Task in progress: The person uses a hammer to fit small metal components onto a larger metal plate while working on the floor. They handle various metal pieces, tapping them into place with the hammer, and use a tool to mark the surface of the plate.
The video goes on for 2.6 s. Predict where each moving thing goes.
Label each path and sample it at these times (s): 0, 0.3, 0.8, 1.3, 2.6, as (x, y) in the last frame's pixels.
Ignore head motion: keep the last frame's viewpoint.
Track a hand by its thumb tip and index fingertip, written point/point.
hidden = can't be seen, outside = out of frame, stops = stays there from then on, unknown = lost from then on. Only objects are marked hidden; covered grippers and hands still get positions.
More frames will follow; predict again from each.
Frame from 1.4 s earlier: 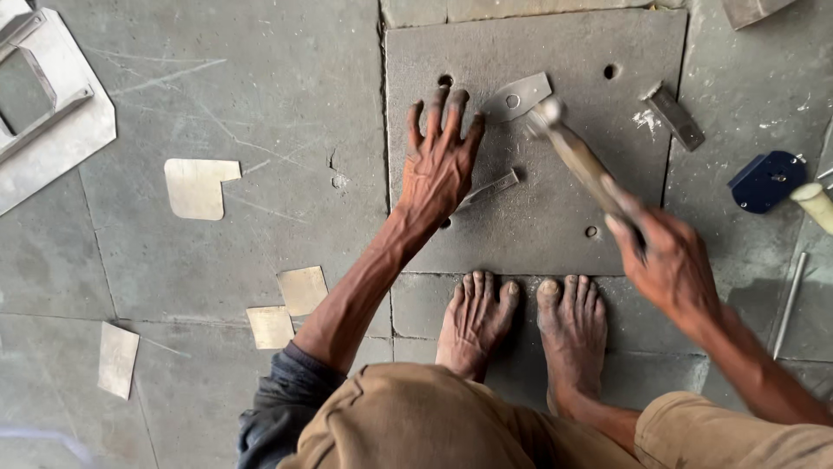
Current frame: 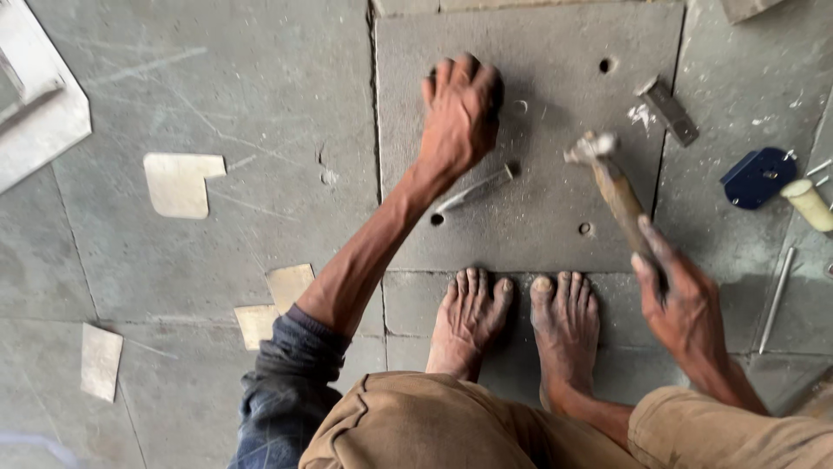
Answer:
wooden-handled hammer: (625, 206) (617, 203) (577, 179) (567, 179) (544, 167)
small tapered metal plate with a hole: (496, 99) (511, 142) (500, 138) stops
steel punch with a flared head: (476, 189) (476, 189) (443, 177) stops
left hand: (473, 110)/(485, 69) (475, 167)/(480, 136) (434, 190)/(427, 180) stops
right hand: (635, 261)/(643, 217) (638, 267)/(644, 222) (611, 225)/(600, 190) (602, 226)/(589, 187) (585, 214)/(568, 177)

